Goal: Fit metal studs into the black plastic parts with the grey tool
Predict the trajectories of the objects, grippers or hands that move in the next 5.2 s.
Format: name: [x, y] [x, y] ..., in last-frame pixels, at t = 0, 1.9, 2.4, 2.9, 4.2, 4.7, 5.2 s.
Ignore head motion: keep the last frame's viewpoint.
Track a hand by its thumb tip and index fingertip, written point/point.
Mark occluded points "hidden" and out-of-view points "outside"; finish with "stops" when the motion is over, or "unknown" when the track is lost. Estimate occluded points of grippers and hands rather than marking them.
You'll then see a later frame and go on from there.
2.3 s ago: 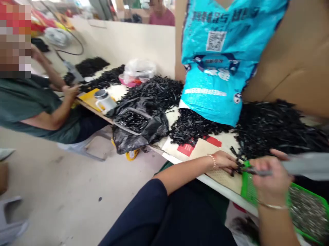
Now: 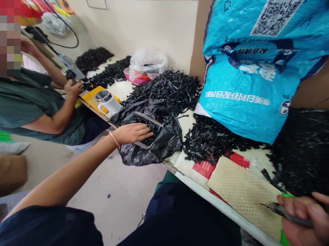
grey corded electric screwdriver: [307, 221] outside outside outside outside outside outside
left hand: [143, 134]/[153, 138] [146, 130]/[153, 125] [146, 126]/[143, 124] [152, 129]/[147, 130] [151, 122]/[144, 125] [149, 134]/[148, 132] [152, 135]/[151, 134]
right hand: [300, 206]/[314, 197] [298, 210]/[310, 203] [294, 206]/[302, 199] [300, 213]/[309, 204] [297, 212]/[302, 203] unknown

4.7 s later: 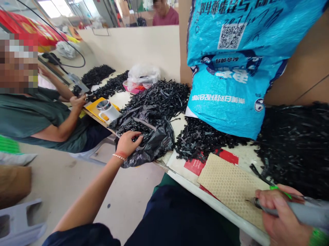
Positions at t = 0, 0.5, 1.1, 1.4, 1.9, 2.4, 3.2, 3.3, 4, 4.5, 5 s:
grey corded electric screwdriver: [320, 222] outside outside stops
black plastic link piece: hidden hidden hidden hidden [176, 124] [221, 176] [216, 178] [218, 178] [212, 173] [210, 181] [217, 175]
curved black plastic arm: hidden hidden hidden [259, 172] [258, 165] [237, 176] [221, 177] [223, 177] [218, 182] [217, 197] [229, 191]
left hand: [143, 136]/[143, 135] [145, 136]/[145, 136] [179, 119]/[178, 120] [177, 116]/[177, 116] [177, 132]/[171, 131] [222, 184]/[215, 180] [226, 190]/[221, 188] [227, 191]/[222, 189] [213, 175]/[210, 182] [220, 191]/[213, 191] [218, 180]/[217, 186]

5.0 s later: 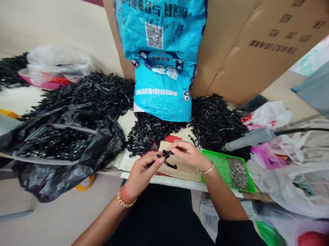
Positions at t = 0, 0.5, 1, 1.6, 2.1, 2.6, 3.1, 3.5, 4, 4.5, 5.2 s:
black plastic link piece: [162, 156] [170, 169] [167, 163] [172, 169] [172, 169] [169, 163] [170, 163] [169, 163] [169, 164] [169, 163] [166, 160]
curved black plastic arm: [171, 165] [178, 180] [175, 172] [179, 184] [177, 182] [173, 172] [175, 175] [175, 174] [175, 174] [174, 173] hidden
curved black plastic arm: [167, 152] [167, 156] [166, 156] [168, 159] [169, 159] [168, 157] [169, 157] [167, 156] [168, 155] [167, 155] hidden
left hand: [162, 160]/[163, 165] [170, 172]/[171, 177] [168, 167]/[168, 174] [176, 173]/[174, 181] [175, 172]/[172, 177] [172, 166]/[168, 170] [173, 166]/[168, 171] [171, 166]/[167, 171] [172, 166]/[168, 171] [170, 165]/[167, 170] [169, 163]/[165, 165]
right hand: [171, 149]/[168, 152] [171, 160]/[170, 155] [171, 161]/[167, 151] [172, 163]/[170, 153] [173, 163]/[171, 152] [172, 162]/[169, 153] [171, 160]/[171, 155] [169, 158]/[168, 153] [170, 158]/[169, 153] [169, 158]/[167, 153] [172, 168]/[171, 160]

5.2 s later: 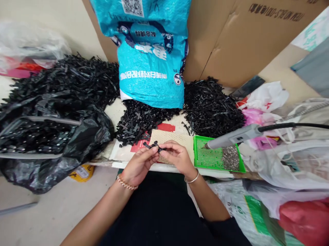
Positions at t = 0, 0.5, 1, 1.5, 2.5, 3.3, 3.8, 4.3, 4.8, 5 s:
grey corded electric screwdriver: [234, 137] [234, 137] [234, 137] [245, 126] [232, 154] [230, 153] [236, 126] [229, 126] stops
black plastic link piece: [155, 147] [164, 147] [166, 145] [187, 144] stops
left hand: [158, 149]/[155, 152] [169, 148]/[164, 148] [171, 147]/[165, 150] [193, 143]/[188, 143] [196, 146]/[190, 146] stops
right hand: [161, 154]/[160, 146] [169, 152]/[168, 146] [170, 153]/[168, 146] [224, 127]/[233, 119] [212, 150]/[211, 147] [212, 151]/[212, 147] [219, 123]/[215, 119] [213, 124]/[211, 120] [211, 125]/[209, 121] [210, 125]/[208, 122]

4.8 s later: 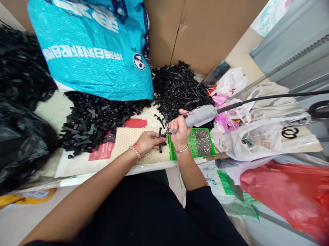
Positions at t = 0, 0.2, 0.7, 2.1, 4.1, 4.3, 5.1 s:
grey corded electric screwdriver: [196, 118] [195, 118] [188, 115] hidden hidden [212, 123] [199, 126]
right hand: [180, 116]/[180, 111] [179, 116]/[179, 113] [170, 117]/[170, 115] unknown

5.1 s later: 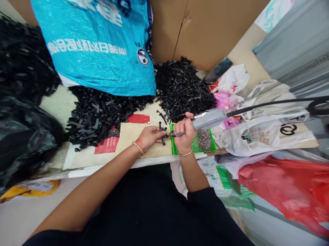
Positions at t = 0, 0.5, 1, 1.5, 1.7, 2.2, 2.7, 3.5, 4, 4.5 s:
grey corded electric screwdriver: [203, 121] [202, 122] [201, 122] [200, 123] [200, 123] [193, 120] [214, 126] [202, 137] [199, 139] [203, 115]
right hand: [189, 118]/[187, 115] [187, 119]/[186, 116] [184, 121]/[184, 117] [184, 121]/[183, 117] [183, 121]/[182, 117] [175, 123]/[175, 122] [190, 125]/[189, 120] [187, 139]/[186, 135] [184, 141]/[184, 137] [189, 113]/[185, 111]

